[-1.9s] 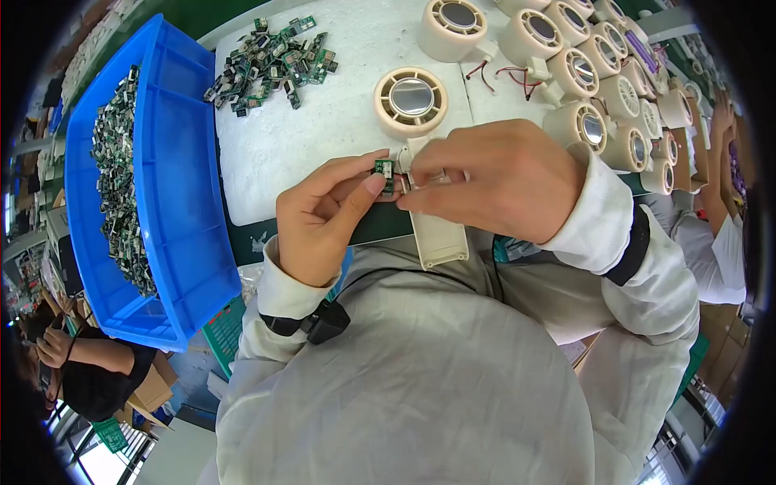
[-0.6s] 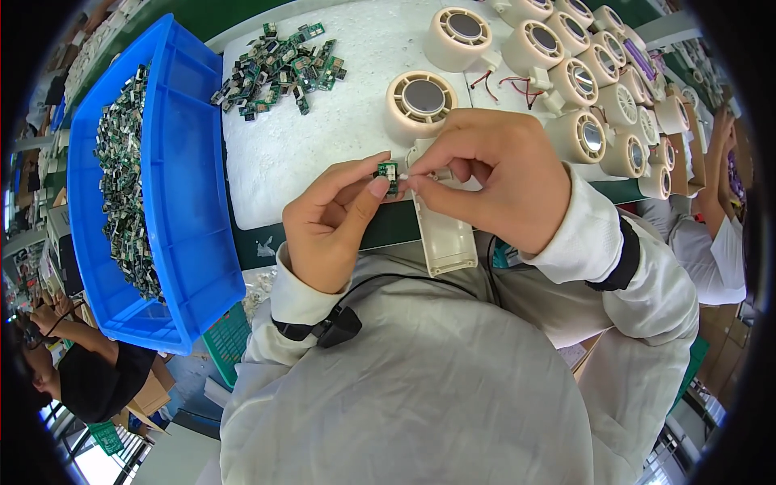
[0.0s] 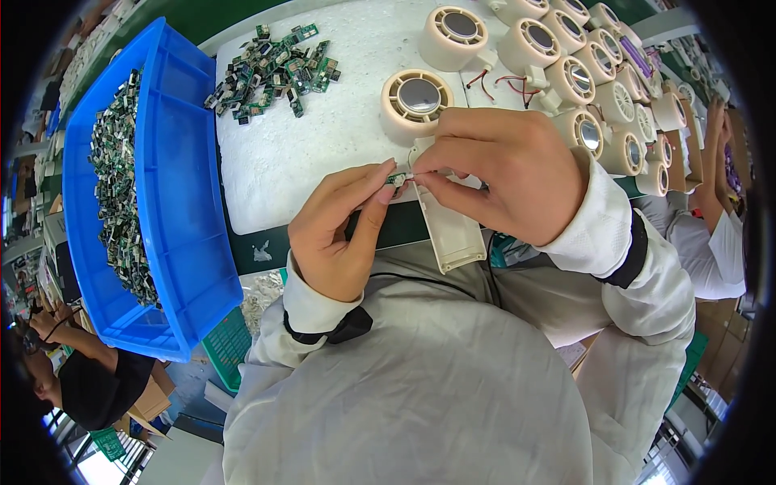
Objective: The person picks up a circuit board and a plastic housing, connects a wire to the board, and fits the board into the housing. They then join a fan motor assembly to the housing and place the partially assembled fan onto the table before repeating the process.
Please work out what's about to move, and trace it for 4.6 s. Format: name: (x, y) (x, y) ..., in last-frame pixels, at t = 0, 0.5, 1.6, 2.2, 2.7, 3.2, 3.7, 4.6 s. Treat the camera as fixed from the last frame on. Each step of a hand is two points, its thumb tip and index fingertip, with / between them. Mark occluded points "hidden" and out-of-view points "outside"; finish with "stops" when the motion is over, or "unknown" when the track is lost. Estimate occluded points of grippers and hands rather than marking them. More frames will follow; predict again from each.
cream handheld fan housing: (432, 165) (429, 157) outside outside stops
small green circuit board: (395, 181) (396, 176) outside outside stops
cream handheld fan housing: hidden hidden outside outside (422, 169) (418, 160) (406, 153) (412, 157)
small green circuit board: hidden hidden hidden (321, 130) (325, 141) (331, 153) (425, 242) (363, 177)
left hand: (387, 197)/(392, 163) (384, 199)/(386, 165) (307, 142)/(296, 121) (313, 148)/(310, 120) (320, 160)/(318, 133) (340, 169)/(328, 142) (417, 252)/(428, 234) (384, 186)/(368, 158)
right hand: (437, 179)/(437, 170) (425, 192)/(422, 181) outside outside (513, 237)/(468, 216) (461, 201)/(429, 173) (425, 194)/(396, 180) (405, 175)/(396, 159)

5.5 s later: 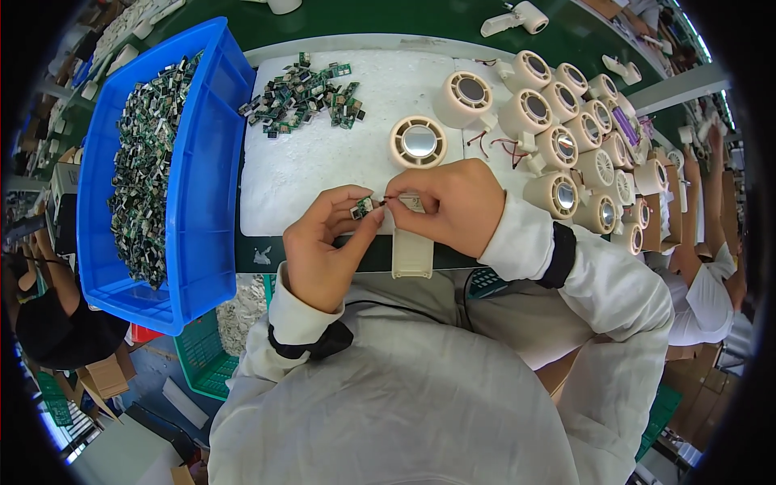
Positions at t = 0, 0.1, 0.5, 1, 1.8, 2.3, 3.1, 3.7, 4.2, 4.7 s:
cream handheld fan housing: (413, 196) (417, 195) (420, 194) (423, 199) (421, 203) (413, 197) (423, 198) (394, 190) (537, 2) (511, 32)
small green circuit board: (363, 209) (361, 201) (380, 198) (386, 204) (388, 214) (382, 196) (394, 198) (379, 147) (455, 64) (507, 16)
left hand: (375, 219)/(368, 192) (371, 217)/(368, 185) (371, 210)/(376, 179) (373, 218)/(382, 191) (375, 224)/(385, 200) (369, 208)/(370, 182) (384, 222)/(383, 191) (332, 185)/(327, 137) (297, 174)/(297, 148) (293, 193)/(285, 169)
right hand: (398, 213)/(393, 194) (402, 206)/(398, 190) (403, 205)/(401, 188) (409, 209)/(403, 194) (407, 209)/(402, 198) (414, 208)/(405, 191) (415, 207)/(414, 197) (428, 136)/(423, 130) outside (571, 6)/outside

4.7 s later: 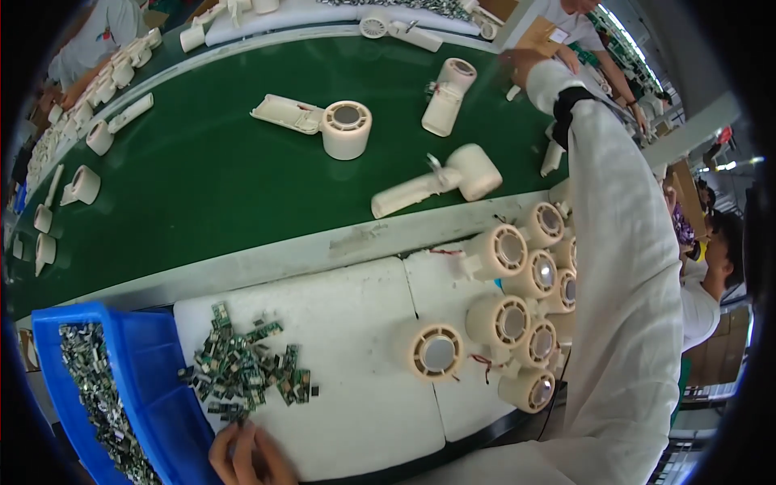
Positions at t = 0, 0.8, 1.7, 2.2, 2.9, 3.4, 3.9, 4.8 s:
cream handheld fan housing: (514, 91) (515, 81) (525, 60) (400, 472) (367, 430) (387, 414) (384, 419) (386, 434)
small green circuit board: hidden (253, 427) (255, 418) (260, 419) (267, 437) (342, 460) (311, 442) (335, 454)
left hand: (264, 438)/(248, 426) (254, 443)/(247, 433) (258, 429)/(249, 421) (273, 422)/(260, 410) (269, 445)/(260, 427) (335, 467)/(324, 450) (330, 453)/(308, 435) (347, 464)/(343, 441)
right hand: (503, 69)/(494, 56) (528, 94)/(518, 85) (579, 36)/(568, 23) (477, 431)/(466, 400) (381, 444)/(361, 437) (390, 434)/(376, 425) (375, 434)/(375, 419) (380, 458)/(370, 445)

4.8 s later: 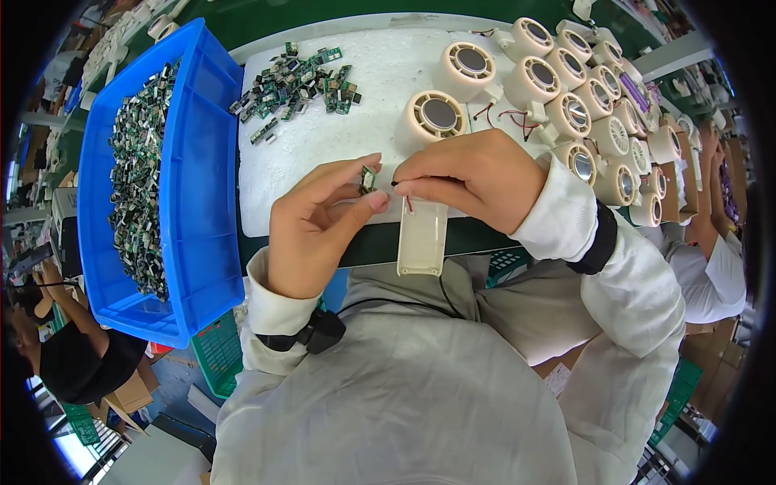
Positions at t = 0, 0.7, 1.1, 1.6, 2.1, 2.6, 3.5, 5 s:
cream handheld fan housing: (427, 182) (428, 200) (428, 202) (429, 205) (432, 199) (422, 182) (410, 180) (419, 180)
small green circuit board: (367, 179) (376, 195) (384, 207) (387, 216) (392, 216) (377, 190) (364, 185) (384, 184)
left hand: (376, 204)/(381, 156) (373, 207)/(384, 172) (373, 215)/(394, 185) (377, 220)/(396, 194) (380, 223)/(393, 199) (364, 199)/(369, 170) (360, 194)/(363, 166) (381, 203)/(384, 175)
right hand: (416, 195)/(408, 181) (418, 210)/(411, 195) (421, 221)/(417, 204) (429, 223)/(424, 205) (418, 209)/(417, 198) (427, 208)/(406, 187) (404, 182)/(401, 167) (428, 189)/(426, 179)

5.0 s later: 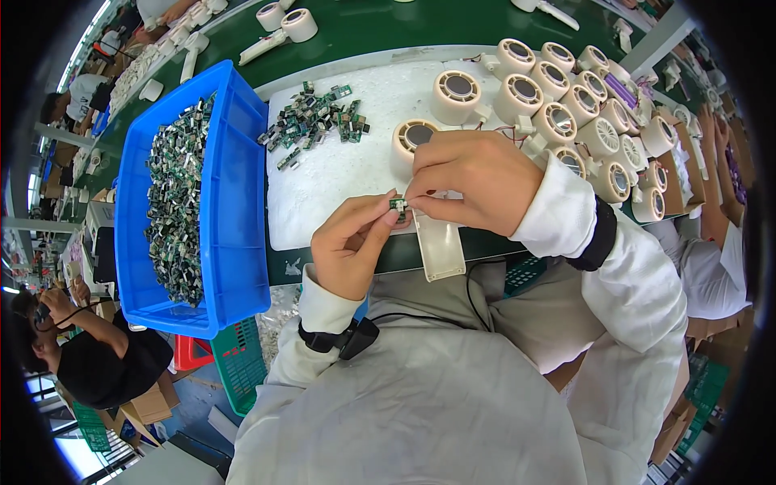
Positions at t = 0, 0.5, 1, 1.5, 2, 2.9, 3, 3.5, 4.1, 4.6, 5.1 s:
cream handheld fan housing: (428, 200) (419, 196) (415, 126) outside (493, 44) hidden hidden hidden hidden hidden hidden
small green circuit board: (398, 206) (391, 182) (395, 107) (453, 72) (489, 54) hidden hidden hidden hidden hidden hidden
cream handheld fan housing: hidden outside outside outside outside (456, 196) (449, 197) (433, 191) (422, 190) stops
small green circuit board: hidden hidden hidden (326, 183) (333, 190) (339, 201) (379, 237) (413, 248) (378, 207) (376, 201) (369, 201)
left hand: (390, 217)/(391, 193) (385, 204)/(384, 174) (328, 191)/(305, 156) (321, 202)/(324, 179) (312, 206)/(317, 184) (340, 207)/(331, 185) (372, 237)/(367, 212) (409, 256)/(418, 232) (390, 223)/(379, 190) (388, 212)/(372, 181) (386, 213)/(368, 183)
right hand: (428, 201)/(425, 193) (407, 194)/(412, 186) (430, 98)/(426, 97) outside outside (475, 204)/(443, 175) (465, 229)/(440, 202) (437, 210)/(424, 195) (422, 192)/(417, 187) stops

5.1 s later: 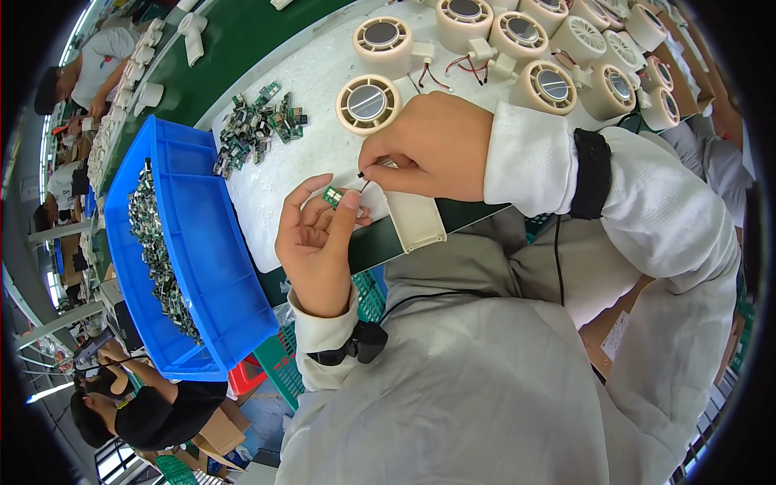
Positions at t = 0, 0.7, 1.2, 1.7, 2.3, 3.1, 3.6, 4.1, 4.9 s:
small green circuit board: (333, 196) (322, 195) (345, 181) (346, 182) (355, 191) (361, 194) (366, 193) (365, 178) (366, 176)
left hand: (354, 203)/(327, 177) (331, 201)/(313, 175) (345, 196)/(321, 159) (347, 192)/(335, 161) (352, 205)/(344, 175) (361, 211)/(352, 178) (367, 206)/(359, 178) (367, 194)/(357, 167) (371, 201)/(353, 170)
right hand: (380, 175)/(385, 167) (376, 179)/(380, 168) (376, 185)/(377, 173) (378, 186)/(376, 174) (381, 186)/(380, 177) (389, 192)/(384, 182) (393, 185)/(391, 176) (389, 172)/(387, 160) (384, 183)/(385, 173)

